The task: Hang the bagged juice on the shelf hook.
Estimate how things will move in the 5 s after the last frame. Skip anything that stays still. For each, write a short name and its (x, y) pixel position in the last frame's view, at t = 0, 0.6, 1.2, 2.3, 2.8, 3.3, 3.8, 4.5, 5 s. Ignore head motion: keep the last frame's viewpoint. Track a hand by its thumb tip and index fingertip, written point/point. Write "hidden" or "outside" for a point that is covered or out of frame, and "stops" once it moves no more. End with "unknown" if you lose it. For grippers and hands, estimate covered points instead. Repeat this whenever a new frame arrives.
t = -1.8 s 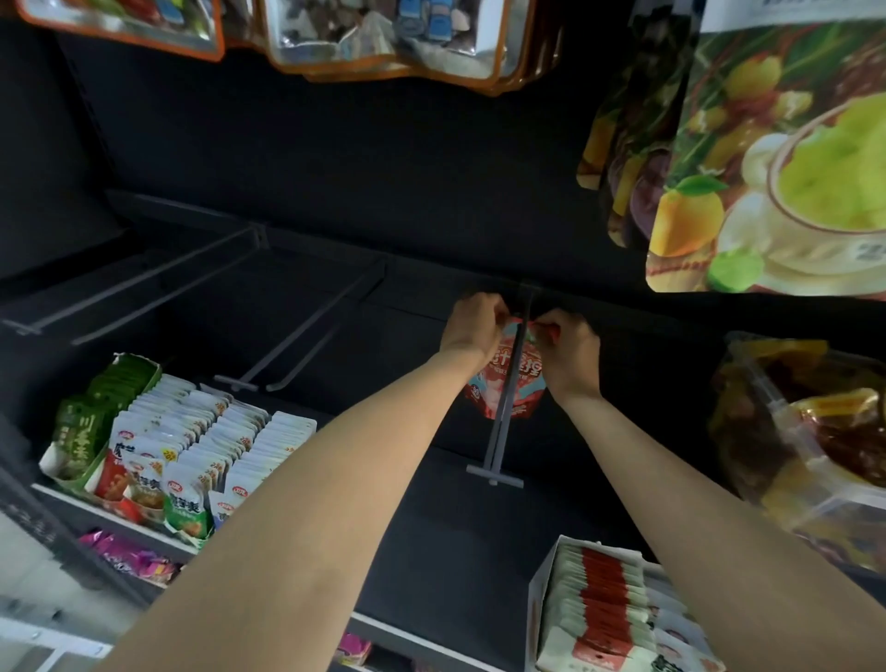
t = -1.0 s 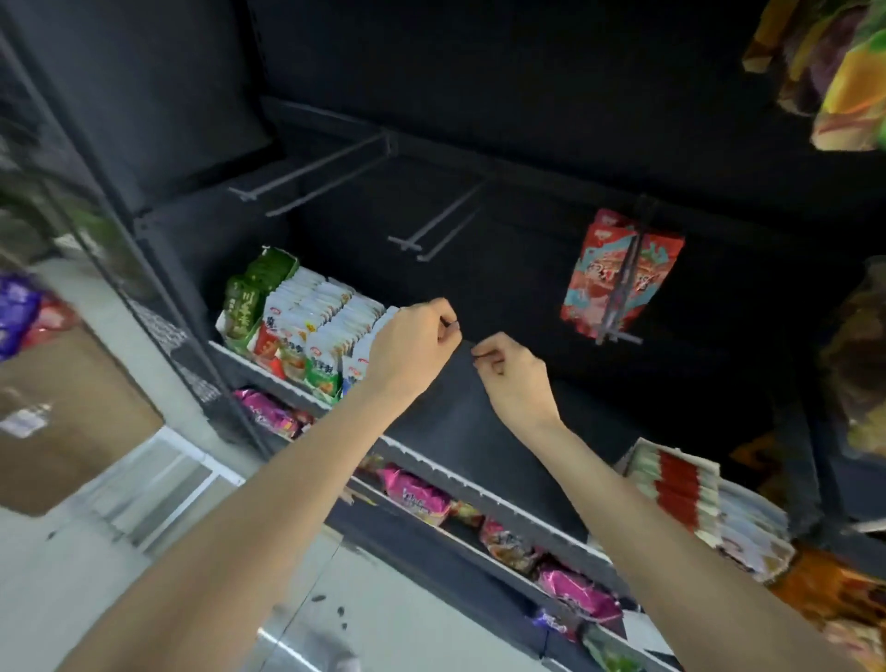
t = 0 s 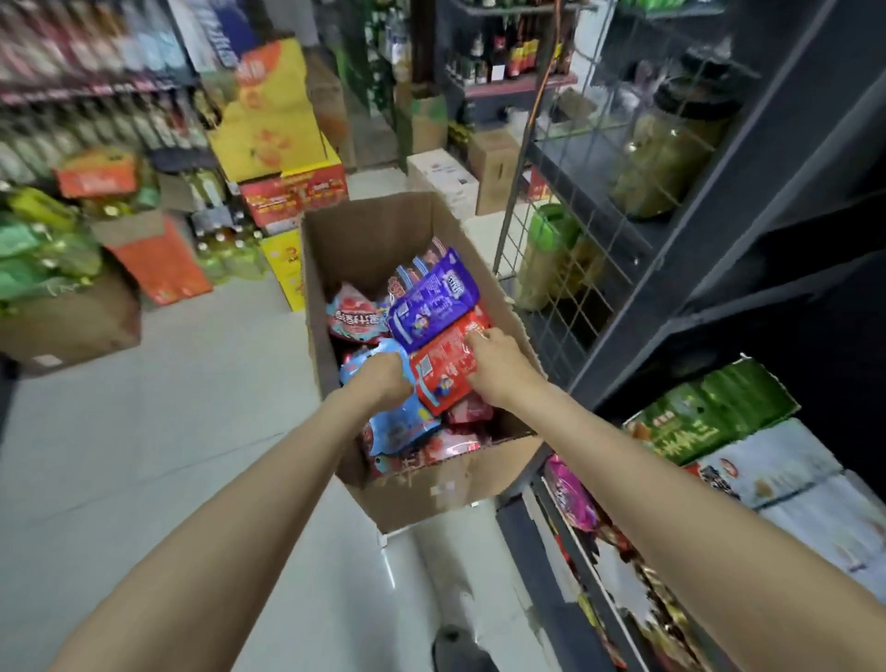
red juice pouch: (448, 363) (417, 363) (433, 338) (383, 302) (603, 355) outside hidden hidden hidden
pink juice pouch: (471, 409) (471, 409) (471, 409) (444, 346) (680, 448) outside hidden hidden hidden
left hand: (407, 380)/(394, 370) (394, 374)/(377, 351) (419, 335)/(411, 320) (360, 317)/(356, 292) (553, 299)/(562, 280) unknown
right hand: (471, 372)/(468, 343) (438, 323)/(431, 322) (400, 316)/(403, 313) (442, 313)/(451, 309) (723, 359)/(739, 381) unknown

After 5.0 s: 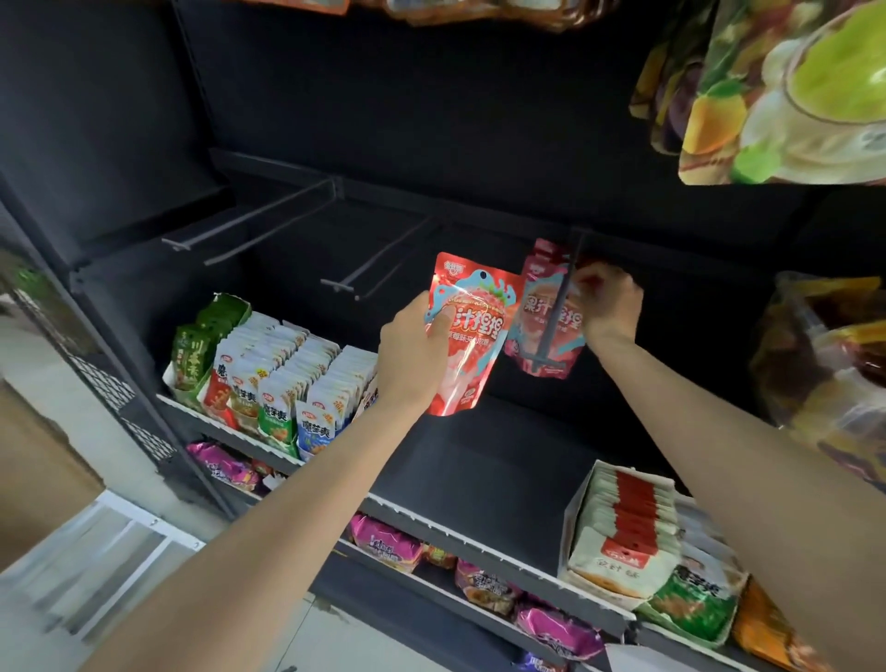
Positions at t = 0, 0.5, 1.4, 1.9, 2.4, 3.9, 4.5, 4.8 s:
red juice pouch: (471, 334) (473, 393) (507, 433) (511, 418) (515, 419) (546, 330) stops
left hand: (443, 301)/(444, 302) (454, 361)/(462, 359) (495, 375)/(502, 383) (499, 371)/(495, 375) (500, 368)/(496, 372) (520, 306)/(518, 289) (140, 393)/(147, 391) outside
right hand: (585, 285)/(575, 276) (557, 346)/(546, 341) (550, 375)/(550, 384) (550, 374)/(552, 380) (550, 368)/(553, 373) (574, 333)/(598, 309) (200, 388)/(186, 386) outside

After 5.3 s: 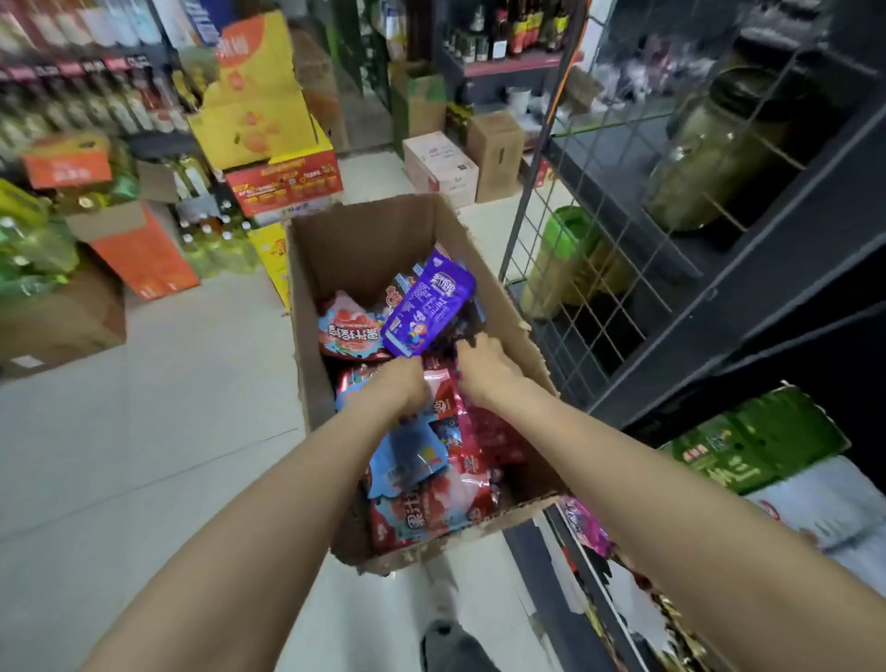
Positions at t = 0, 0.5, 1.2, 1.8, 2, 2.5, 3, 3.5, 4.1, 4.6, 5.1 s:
pink juice pouch: (490, 430) (482, 405) (478, 346) hidden hidden hidden hidden hidden hidden hidden hidden
red juice pouch: (435, 392) (391, 384) (425, 298) (683, 659) outside outside hidden hidden hidden hidden hidden
left hand: (420, 385)/(412, 381) (425, 392)/(430, 346) (408, 304)/(390, 286) (714, 478)/(712, 402) outside outside unknown
right hand: (468, 371)/(464, 348) (453, 335)/(449, 330) (505, 310)/(513, 285) outside outside unknown

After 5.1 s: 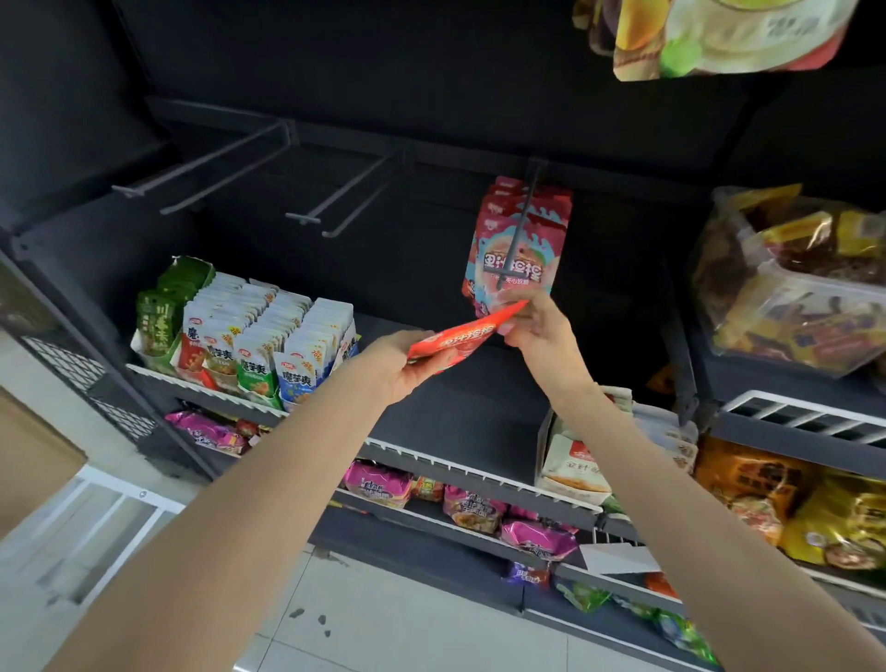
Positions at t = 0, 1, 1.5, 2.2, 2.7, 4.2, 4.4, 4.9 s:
red juice pouch: (465, 333) (469, 387) (470, 369) (494, 332) (506, 290) hidden hidden hidden
left hand: (439, 339)/(443, 342) (492, 324)/(481, 341) (471, 311)/(452, 279) (482, 271)/(471, 262) (495, 241)/(490, 230) outside outside outside
right hand: (507, 329)/(505, 297) (478, 300)/(487, 315) (488, 323)/(486, 317) (522, 279)/(517, 265) (534, 251)/(537, 229) outside outside outside

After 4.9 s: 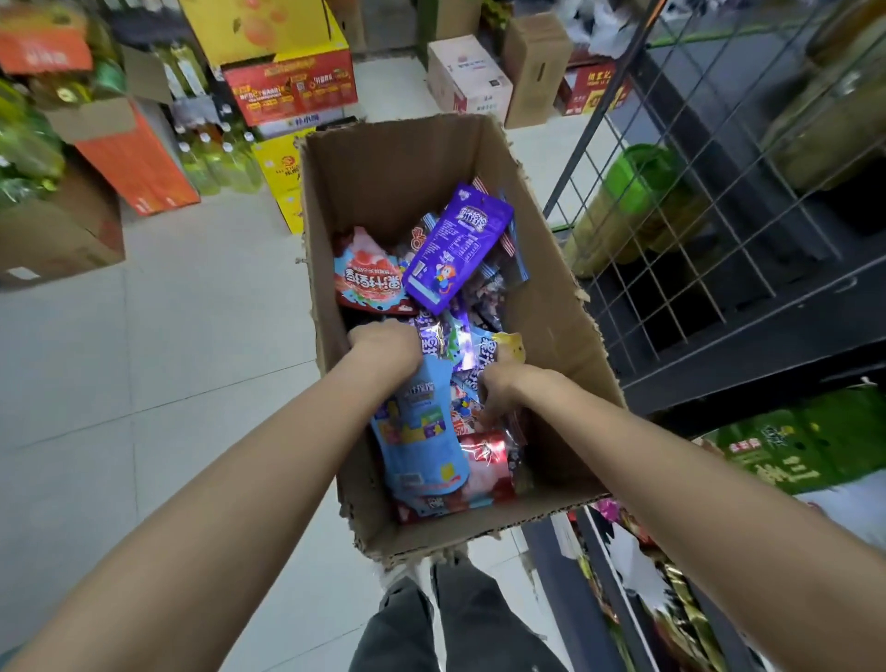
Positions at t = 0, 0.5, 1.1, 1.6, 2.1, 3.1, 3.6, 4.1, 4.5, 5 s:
red juice pouch: (473, 474) (473, 474) (440, 313) (465, 267) (513, 320) hidden hidden hidden hidden hidden
red juice pouch: (371, 274) (371, 274) (363, 260) (405, 285) (409, 337) hidden hidden hidden hidden hidden
left hand: (399, 355)/(397, 334) (392, 363)/(395, 344) (385, 303)/(378, 273) (377, 251)/(382, 251) (400, 258)/(403, 207) unknown
right hand: (471, 423)/(485, 397) (494, 422)/(490, 403) (486, 276)/(492, 273) (509, 246)/(514, 234) (574, 286)/(578, 261) unknown

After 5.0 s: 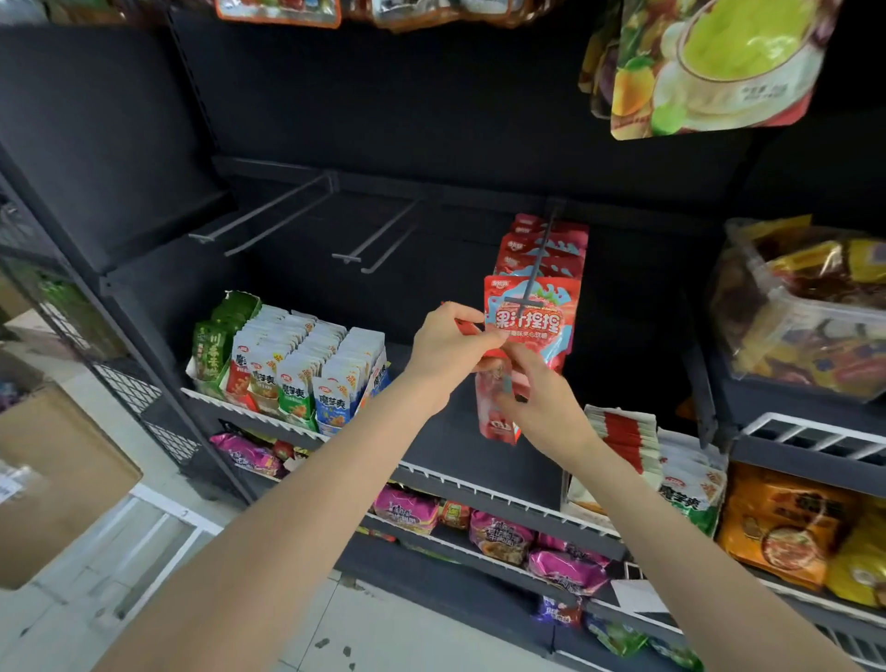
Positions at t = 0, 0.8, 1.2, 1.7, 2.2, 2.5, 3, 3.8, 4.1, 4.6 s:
red juice pouch: (496, 394) (517, 378) (516, 350) (524, 330) (488, 344) hidden hidden hidden hidden hidden
left hand: (503, 332)/(485, 318) (496, 317)/(485, 324) (506, 306)/(489, 308) (484, 316)/(474, 283) (220, 368)/(220, 359) outside outside outside outside outside
right hand: (492, 384)/(484, 340) (541, 325)/(534, 338) (541, 328)/(558, 305) (516, 351)/(520, 330) (269, 368)/(254, 364) (41, 398)/(32, 399) outside outside outside outside/(4, 425)

